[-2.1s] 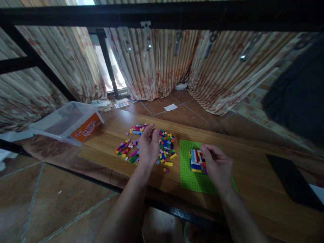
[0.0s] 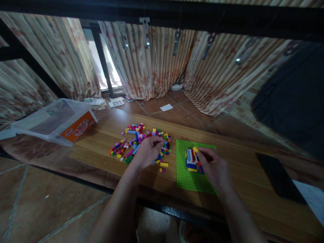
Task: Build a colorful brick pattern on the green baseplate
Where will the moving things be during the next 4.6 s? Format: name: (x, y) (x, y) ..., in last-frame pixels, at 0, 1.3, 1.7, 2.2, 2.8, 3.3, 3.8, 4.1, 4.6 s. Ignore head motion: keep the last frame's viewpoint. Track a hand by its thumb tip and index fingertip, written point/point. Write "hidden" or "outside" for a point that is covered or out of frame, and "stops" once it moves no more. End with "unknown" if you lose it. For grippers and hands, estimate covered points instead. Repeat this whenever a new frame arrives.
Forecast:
long yellow brick: (195, 150) (168, 159) stops
small purple brick: hidden hidden hidden hidden (171, 154) (204, 150) (197, 158) (195, 161) (197, 158)
left hand: (164, 145)/(166, 145) (160, 155)/(161, 155) (157, 156)/(160, 154) (159, 156)/(162, 156) (169, 157)/(171, 161) (158, 152)/(159, 158) (159, 154)/(158, 153) stops
right hand: (197, 153)/(195, 151) (171, 159)/(166, 160) (171, 160)/(167, 161) (171, 161)/(167, 162) (171, 157)/(169, 155) (205, 150)/(203, 148) (198, 157)/(197, 158) (194, 159)/(195, 161) (198, 157)/(195, 157)

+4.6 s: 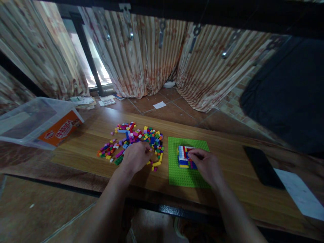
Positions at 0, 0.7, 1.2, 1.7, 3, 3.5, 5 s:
long yellow brick: (161, 157) (161, 157) (161, 157) (161, 157) (190, 153) (162, 159) (161, 158)
left hand: (150, 152)/(151, 152) (151, 153)/(152, 152) (148, 148)/(152, 151) (144, 149)/(148, 147) (152, 148)/(155, 150) (149, 154)/(153, 156) (152, 144)/(153, 141)
right hand: (189, 153)/(187, 154) (185, 153)/(186, 154) (199, 144)/(199, 150) (167, 161)/(162, 161) (193, 154)/(190, 153) (164, 160)/(163, 162) (167, 158)/(164, 159)

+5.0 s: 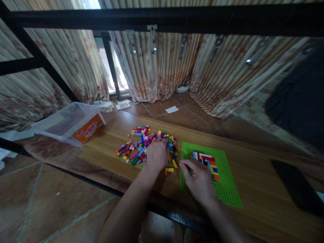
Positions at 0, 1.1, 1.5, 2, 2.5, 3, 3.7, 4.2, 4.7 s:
left hand: (166, 148)/(167, 145) (199, 161)/(205, 160) (193, 159)/(198, 158) (193, 163)/(200, 159) (202, 168)/(203, 161) (202, 165)/(203, 156) (179, 142)/(180, 137) (157, 132)/(156, 127) (141, 130)/(140, 125)
right hand: (182, 164)/(178, 164) (206, 163)/(203, 159) (211, 162)/(209, 160) (208, 161)/(205, 160) (208, 161)/(202, 161) (229, 157)/(223, 153) (232, 152)/(227, 151) (184, 163)/(179, 161) (173, 167)/(169, 165)

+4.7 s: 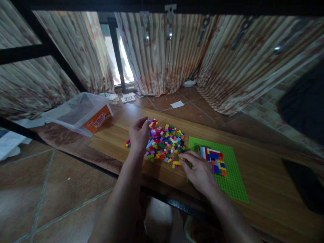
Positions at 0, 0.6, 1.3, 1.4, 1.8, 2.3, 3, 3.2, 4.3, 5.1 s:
long yellow brick: (183, 156) (183, 156) (183, 156) (183, 156) (183, 156) (183, 156) (183, 156) (183, 156) (183, 156) (190, 153)
long yellow brick: (176, 163) (177, 160) (224, 153) (225, 153) (223, 156) (221, 157) stops
left hand: (150, 122)/(149, 117) (149, 122)/(148, 118) (160, 123)/(158, 121) (161, 123)/(158, 121) (161, 123)/(159, 122) (161, 123)/(160, 122) (161, 124)/(160, 122) (161, 124)/(159, 122) (159, 124)/(158, 122) (157, 124)/(157, 122)
right hand: (181, 160)/(177, 158) (180, 162)/(173, 157) (223, 155)/(222, 151) (224, 156)/(222, 152) (223, 158)/(220, 156) (220, 157)/(219, 157) (225, 151)/(223, 152) (219, 151)/(219, 151) (228, 149)/(222, 148) (195, 155)/(192, 152)

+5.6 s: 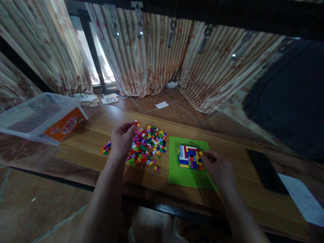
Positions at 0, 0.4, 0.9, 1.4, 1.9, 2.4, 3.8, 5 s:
left hand: (139, 127)/(138, 125) (139, 127)/(139, 125) (140, 127)/(139, 125) (141, 127)/(139, 125) (138, 127)/(138, 125) (137, 128)/(137, 125) (141, 128)/(140, 126) (169, 145)/(171, 142)
right hand: (202, 155)/(202, 154) (202, 154)/(199, 155) (199, 153)/(199, 155) (204, 148)/(199, 147) (199, 151)/(197, 152) (184, 155)/(181, 155) (202, 150)/(200, 150) (196, 148)/(196, 149)

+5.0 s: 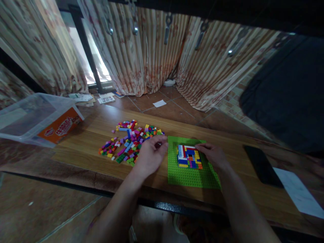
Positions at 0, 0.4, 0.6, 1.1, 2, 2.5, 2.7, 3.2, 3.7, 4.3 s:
left hand: (168, 143)/(169, 140) (184, 163)/(182, 149) (184, 167)/(185, 147) (166, 142)/(168, 135) (140, 128)/(139, 125) (140, 129)/(139, 125) (140, 128)/(139, 125) (137, 128)/(136, 125) (138, 128)/(137, 125) (143, 128)/(141, 125)
right hand: (195, 146)/(195, 147) (199, 144)/(199, 146) (210, 139)/(209, 142) (181, 151)/(178, 151) (150, 158)/(145, 157) (147, 157)/(144, 155) (148, 157)/(145, 158) (148, 158)/(143, 158) (149, 154)/(146, 154) (209, 143)/(207, 142)

